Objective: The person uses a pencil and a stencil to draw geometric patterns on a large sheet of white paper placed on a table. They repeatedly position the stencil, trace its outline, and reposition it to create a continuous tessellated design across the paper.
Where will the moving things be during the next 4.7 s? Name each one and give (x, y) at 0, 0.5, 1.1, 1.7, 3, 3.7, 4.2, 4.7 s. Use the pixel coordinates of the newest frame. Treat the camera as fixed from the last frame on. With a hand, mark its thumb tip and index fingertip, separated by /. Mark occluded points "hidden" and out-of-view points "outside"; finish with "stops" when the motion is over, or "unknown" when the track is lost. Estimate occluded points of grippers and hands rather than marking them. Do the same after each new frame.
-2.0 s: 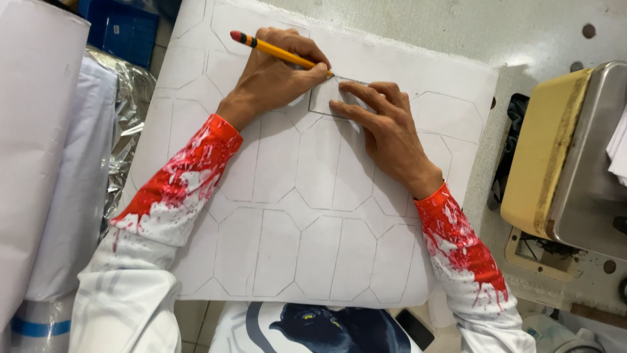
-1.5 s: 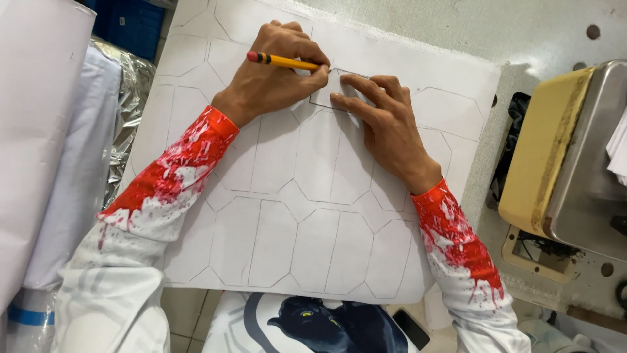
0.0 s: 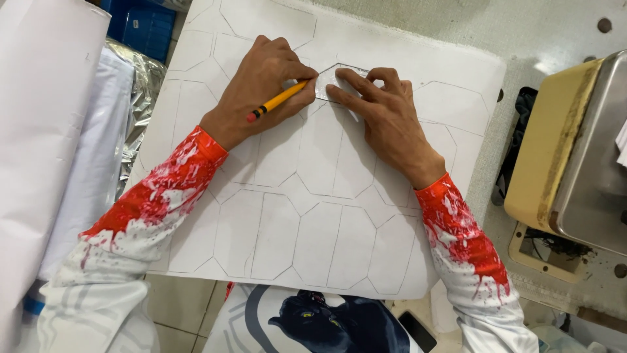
yellow pencil: (281, 98) (286, 119) (283, 127) (308, 107) (346, 117) (385, 100) stops
left hand: (313, 82)/(311, 90) (302, 93)/(304, 99) (303, 106)/(306, 109) (337, 87)/(344, 77) (341, 89)/(341, 70) (335, 86)/(361, 99) (343, 86)/(374, 107) (341, 82)/(369, 106)
right hand: (368, 99)/(331, 90) (369, 98)/(331, 90) (368, 99)/(332, 89) (369, 94)/(363, 74) (386, 111)/(381, 103) (395, 108)/(404, 101) (395, 111)/(396, 105) (397, 106)/(396, 104)

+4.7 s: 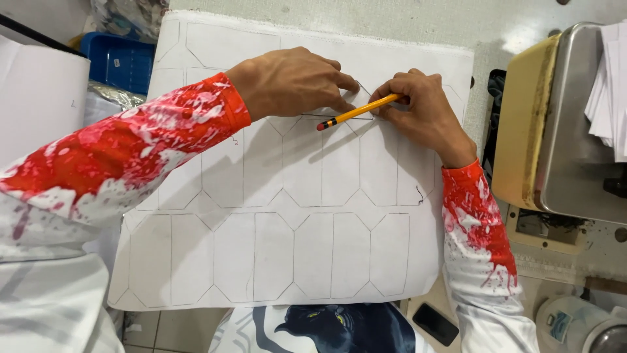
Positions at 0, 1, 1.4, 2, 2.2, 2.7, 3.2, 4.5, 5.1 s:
yellow pencil: (361, 111) (505, 48) (353, 147) (337, 133) (338, 132) (346, 131) (412, 133) (433, 129) (429, 76)
clear plastic stencil: (335, 99) (333, 100) (330, 100) (330, 99) (330, 100) (330, 99) (333, 99) (335, 97) (359, 97)
left hand: (317, 96)/(347, 114) (326, 95)/(338, 110) (322, 103)/(348, 120) (330, 102)/(347, 103) (330, 103)/(350, 101) (326, 100)/(345, 100) (323, 96)/(341, 112) (324, 95)/(349, 109) (345, 111)/(370, 105)
right hand: (373, 110)/(372, 109) (425, 73)/(410, 88) (325, 143)/(319, 134) (312, 127)/(310, 125) (311, 127)/(311, 124) (316, 126)/(318, 124) (373, 130)/(379, 121) (393, 125)/(400, 121) (417, 57)/(406, 45)

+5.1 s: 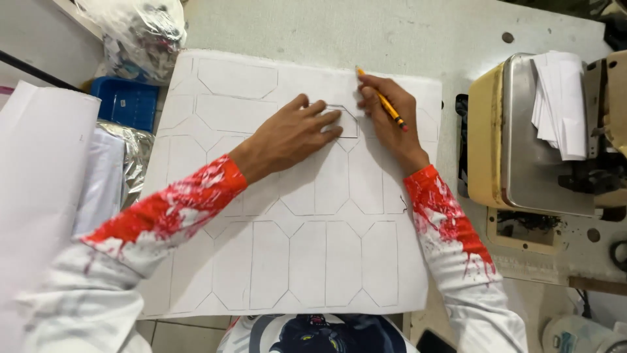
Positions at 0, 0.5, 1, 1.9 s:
yellow pencil: (382, 99) (392, 97) (394, 107) (408, 99)
clear plastic stencil: (325, 121) (324, 115) (326, 133) (325, 92)
left hand: (313, 133)/(336, 128) (310, 129)/(322, 119) (324, 152)/(323, 135) (348, 102)/(305, 80)
right hand: (368, 83)/(360, 75) (373, 90)/(370, 77) (382, 98)/(369, 85) (395, 87)/(389, 75)

